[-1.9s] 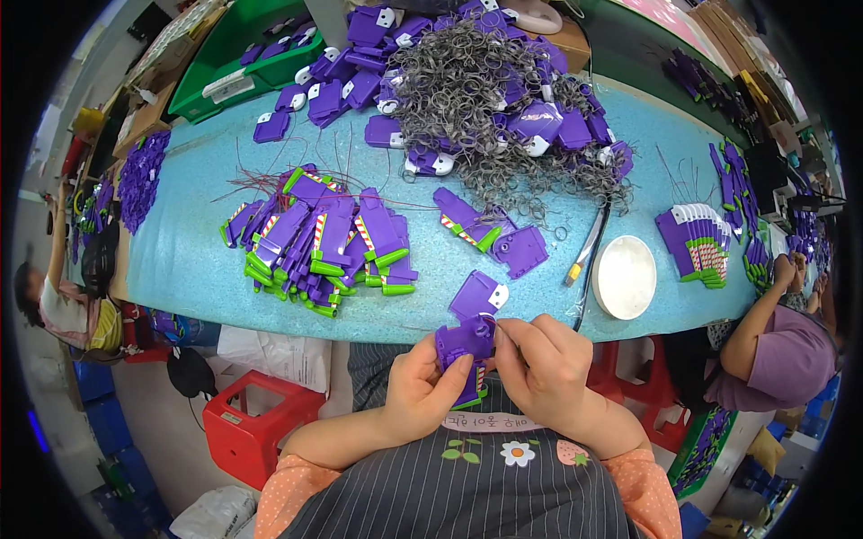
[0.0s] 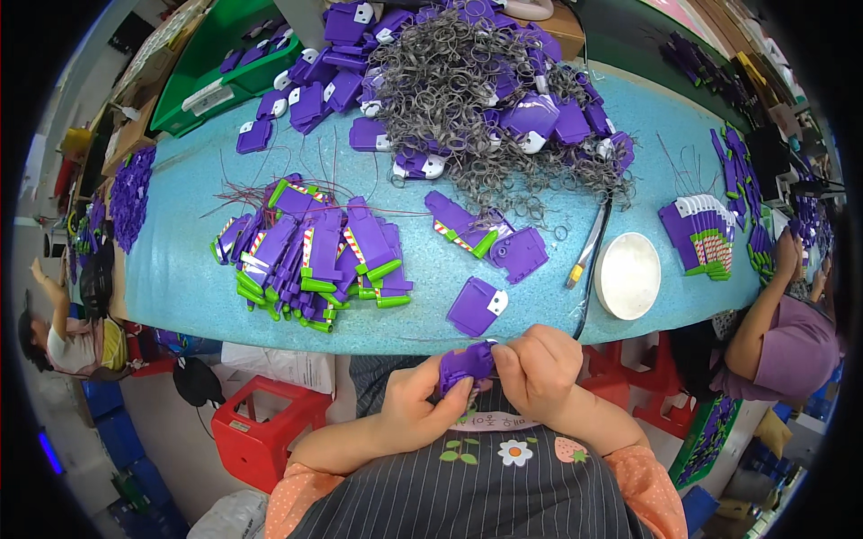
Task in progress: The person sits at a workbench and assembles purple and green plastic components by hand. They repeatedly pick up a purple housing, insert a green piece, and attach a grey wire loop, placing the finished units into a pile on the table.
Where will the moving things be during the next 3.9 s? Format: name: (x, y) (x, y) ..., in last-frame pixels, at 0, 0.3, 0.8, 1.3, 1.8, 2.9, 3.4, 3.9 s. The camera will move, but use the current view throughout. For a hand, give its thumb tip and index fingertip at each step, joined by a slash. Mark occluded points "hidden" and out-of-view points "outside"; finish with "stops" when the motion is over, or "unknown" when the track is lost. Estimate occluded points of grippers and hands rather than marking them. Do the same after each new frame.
purple housing with green-tipped striped wing and wire: (467, 369) (460, 375) (468, 377) (464, 368) (459, 369) (450, 349) (475, 347) (469, 349)
left hand: (468, 383)/(476, 354) (461, 378)/(476, 348) (468, 383)/(483, 353) (468, 377)/(473, 348) (463, 378)/(471, 353) (451, 352)/(456, 321) (475, 360)/(480, 324) (463, 355)/(475, 323)
right hand: (491, 349)/(507, 350) (488, 347)/(502, 343) (503, 351)/(515, 354) (491, 346)/(502, 348) (492, 346)/(503, 347) (493, 330)/(495, 293) (489, 349)/(480, 327) (581, 245)/(575, 231)

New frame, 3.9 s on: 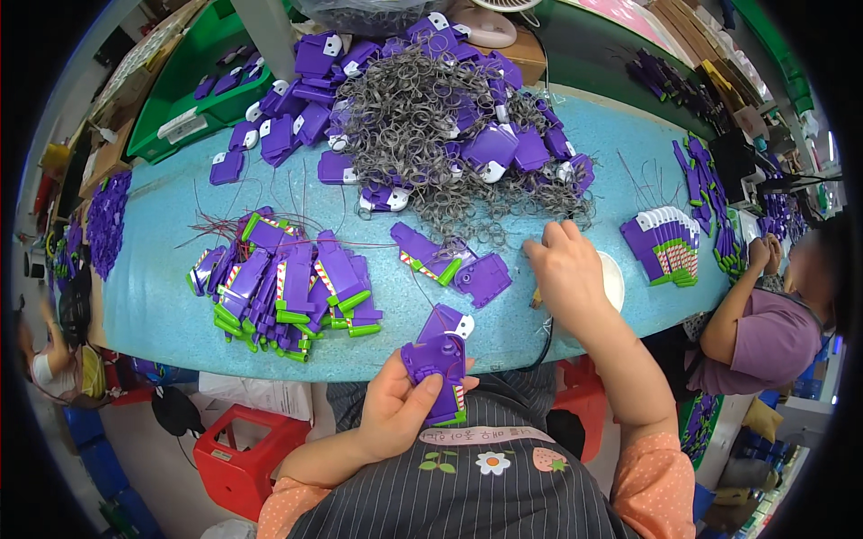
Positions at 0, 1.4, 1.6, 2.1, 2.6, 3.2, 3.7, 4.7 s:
purple housing with green-tipped striped wing and wire: (438, 372) (476, 383) (484, 395) (432, 410) (459, 432) (460, 429) (469, 415) (469, 394)
purple cover with white corner: (446, 326) (446, 326) (446, 326) (439, 333) (461, 400) (465, 404) (457, 395) (445, 374)
grey wire loop spring: hidden (500, 367) (507, 379) (439, 385) hidden hidden hidden hidden
left hand: (433, 377)/(443, 347) (474, 397)/(488, 360) (478, 409)/(495, 379) (431, 425)/(443, 386) (463, 426)/(473, 381) (462, 416)/(464, 394) (460, 401)/(462, 379) (447, 378)/(447, 361)
right hand: (543, 265)/(537, 252) (516, 371)/(515, 368) (520, 373)/(530, 359) (458, 332)/(477, 320) (482, 392)/(474, 371) (488, 392)/(495, 378) (475, 404)/(493, 377) (471, 396)/(472, 387)

